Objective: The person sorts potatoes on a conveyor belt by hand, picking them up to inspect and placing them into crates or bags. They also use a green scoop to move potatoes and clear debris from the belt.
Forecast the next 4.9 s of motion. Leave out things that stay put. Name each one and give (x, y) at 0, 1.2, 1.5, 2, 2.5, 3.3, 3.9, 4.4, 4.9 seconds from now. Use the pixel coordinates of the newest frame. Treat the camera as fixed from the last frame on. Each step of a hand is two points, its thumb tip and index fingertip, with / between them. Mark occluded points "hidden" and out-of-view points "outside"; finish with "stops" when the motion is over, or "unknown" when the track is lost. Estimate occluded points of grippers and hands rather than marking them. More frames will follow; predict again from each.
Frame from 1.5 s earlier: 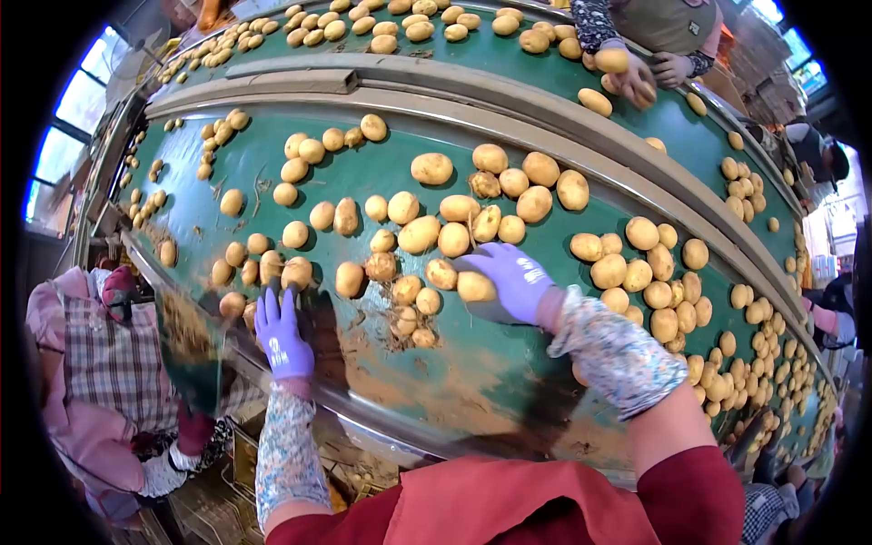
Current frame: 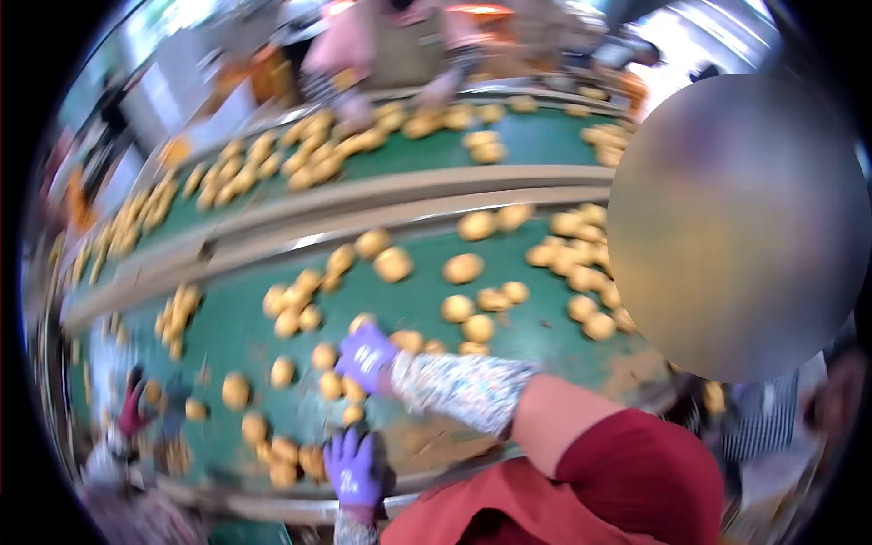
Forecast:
rough brownish potato: hidden (406, 475) (406, 475) (406, 475) (259, 442) (119, 429) hidden hidden hidden
tan potato: hidden hidden (629, 458) (437, 435) (429, 359) hidden hidden hidden hidden
handful of blemished potatoes: hidden hidden hidden hidden hidden hidden (155, 429) (126, 440) (132, 454)
left hand: (379, 459)/(370, 441) (300, 472)/(303, 453) (292, 501)/(295, 488) (218, 481)/(201, 460) (257, 474)/(251, 451) (132, 428)/(128, 421) (155, 437)/(149, 419) (125, 446)/(127, 428) (121, 444)/(134, 444)
right hand: (363, 381)/(364, 378) outside outside (413, 456)/(432, 437) (371, 396)/(390, 374) (175, 378)/(172, 370) (187, 447)/(194, 443) (183, 492)/(183, 482) (119, 477)/(122, 469)

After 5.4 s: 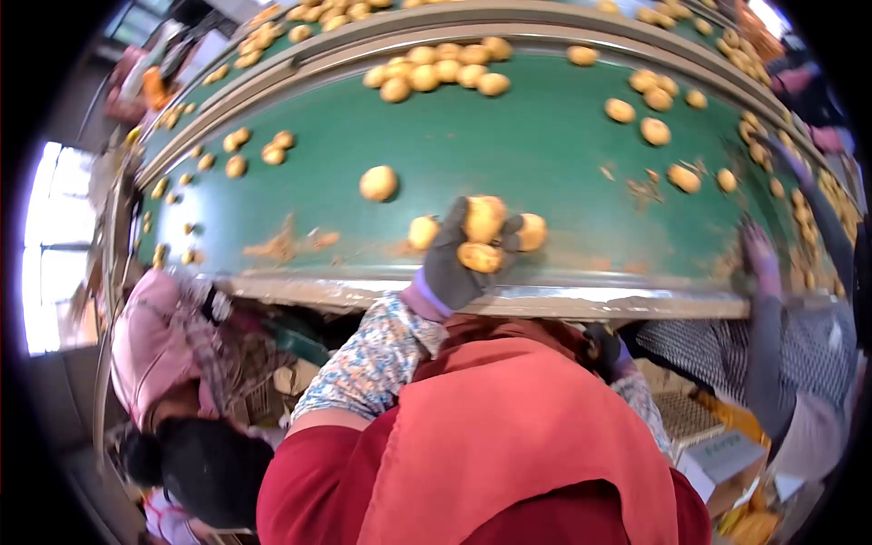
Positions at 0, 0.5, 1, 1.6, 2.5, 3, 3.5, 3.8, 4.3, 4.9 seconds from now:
handful of blemished potatoes: (481, 233) (352, 320) (299, 463) (292, 476) hidden hidden hidden hidden hidden hidden
knobby yellow potato: hidden (233, 207) (233, 207) (233, 207) (233, 207) (233, 207) (319, 141) (313, 168) (182, 308) (171, 366)
clump of straw debris: (283, 245) (283, 245) (283, 245) (283, 245) (283, 245) (283, 245) (310, 257) (223, 295) hidden hidden
left hand: (459, 204)/(498, 205) (303, 319)/(329, 325) (296, 469)/(310, 470) (296, 498)/(283, 477) (284, 417)/(291, 413) (220, 308)/(226, 295) (301, 267)/(307, 247) (217, 301)/(220, 291) (177, 335)/(183, 311) (186, 363)/(189, 354)
right hand: (590, 337)/(585, 336) (390, 317)/(364, 268) (323, 362)/(311, 346) (308, 289)/(311, 274) (344, 223)/(344, 202) (319, 263)/(322, 240) (336, 148)/(341, 123) (343, 169)/(340, 148) (195, 310)/(182, 294) (177, 263)/(174, 251)

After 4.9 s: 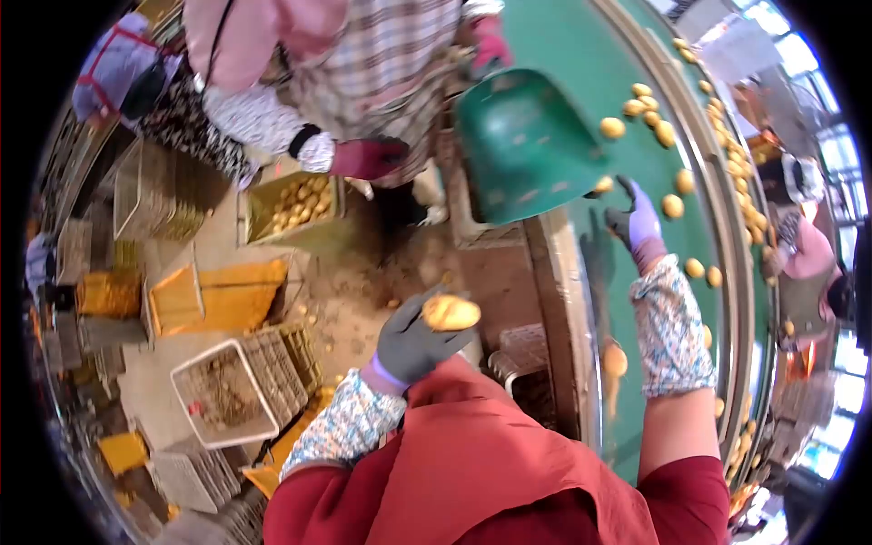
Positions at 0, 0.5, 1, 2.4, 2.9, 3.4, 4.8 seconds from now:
knobby yellow potato: (451, 313) (415, 296) (363, 402) (320, 269) (619, 308) (724, 292) hidden
lumpy potato: (600, 196) (606, 240) (390, 409) (360, 281) (590, 322) (737, 306) hidden
left hand: (452, 325)/(459, 297) (400, 282)/(435, 287) (364, 376)/(388, 392) (294, 286)/(326, 256) (585, 348)/(605, 296) (602, 325)/(619, 321) (611, 231)/(625, 214)
right hand: (607, 212)/(615, 185) (620, 228)/(604, 228) (484, 379)/(470, 364) (548, 361)/(557, 323) (607, 307)/(582, 293) (744, 313)/(737, 297) (604, 277)/(621, 256)

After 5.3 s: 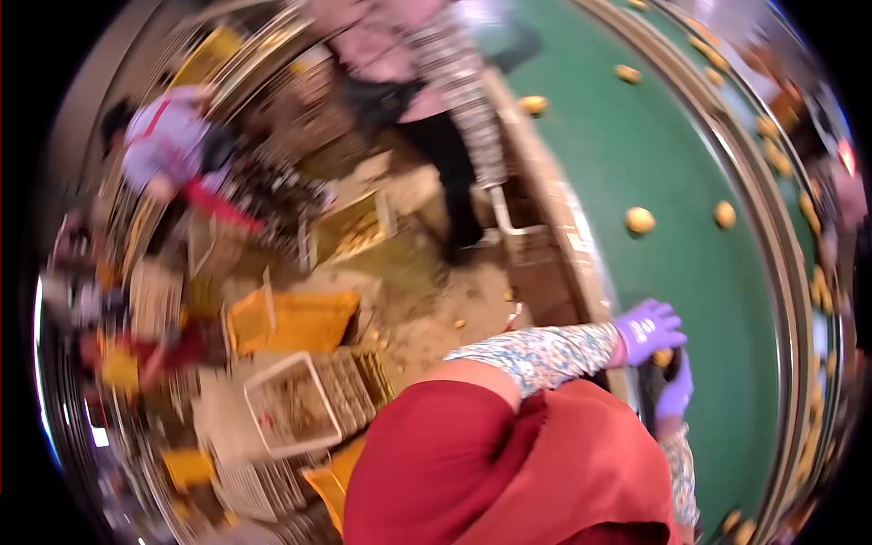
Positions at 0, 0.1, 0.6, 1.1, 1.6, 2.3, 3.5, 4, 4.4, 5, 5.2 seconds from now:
small round potato: (662, 357) (648, 328) hidden hidden hidden hidden hidden hidden hidden hidden hidden
round tan potato: (643, 356) (629, 351) (539, 315) hidden hidden hidden hidden hidden hidden hidden hidden
large tan potato: hidden hidden hidden hidden hidden hidden hidden (752, 320) (766, 320) (783, 320) (812, 333)
small yellow potato: hidden hidden hidden hidden hidden hidden hidden (768, 276) (768, 276) (738, 218) (714, 207)
left hand: (648, 348)/(675, 336) (629, 332)/(653, 307) (402, 241)/(410, 234) (589, 273)/(601, 234) (596, 252)/(597, 243) (451, 162)/(444, 149) (641, 352)/(666, 343) (655, 314)/(678, 300) (666, 247)/(681, 234) (721, 211)/(730, 210) (688, 201)/(701, 197)
right hand: (658, 355)/(670, 337) (651, 337)/(661, 316) (596, 331)/(602, 312) (602, 411)/(621, 389) (670, 470)/(677, 468) (689, 387)/(704, 385) (677, 381)/(691, 369) (685, 332)/(698, 317) (736, 274)/(737, 268) (780, 328)/(783, 323) (758, 352)/(762, 359)

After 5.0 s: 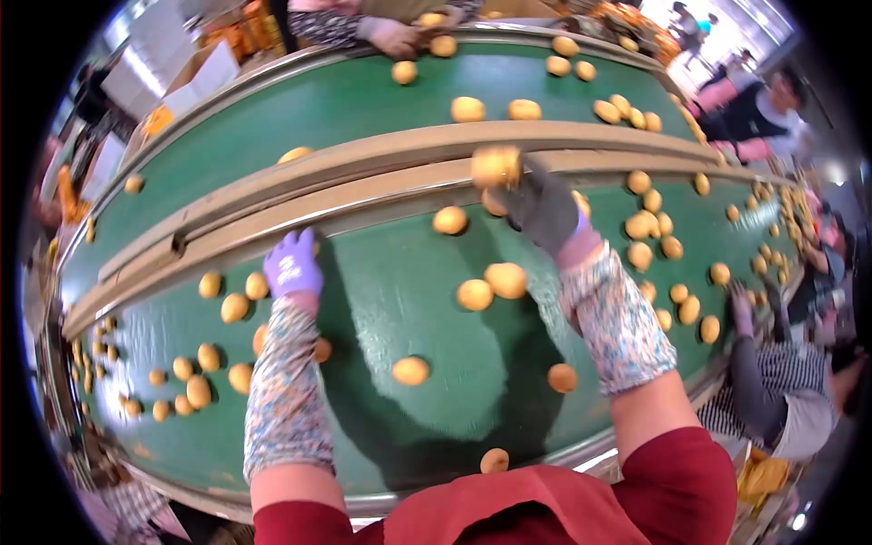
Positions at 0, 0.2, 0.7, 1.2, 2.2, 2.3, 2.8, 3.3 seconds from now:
large tan potato: (496, 166) (528, 85) hidden hidden hidden hidden hidden hidden
small yellow potato: (312, 248) (292, 314) (579, 505) hidden hidden hidden hidden hidden
large yellow potato: hidden hidden hidden hidden (410, 349) (410, 349) (393, 356) (368, 341)
left hand: (308, 260)/(308, 238) (294, 321)/(287, 296) (479, 486)/(497, 444) (457, 471)/(469, 457) (422, 445)/(415, 423) (404, 442)/(397, 420) (348, 457)/(333, 437) (255, 440)/(243, 424)
right hand: (513, 195)/(503, 177) (536, 217)/(546, 201) (536, 501)/(526, 478) outside (498, 407)/(494, 385) (507, 335)/(506, 314) (394, 363)/(378, 338) (354, 354)/(347, 329)

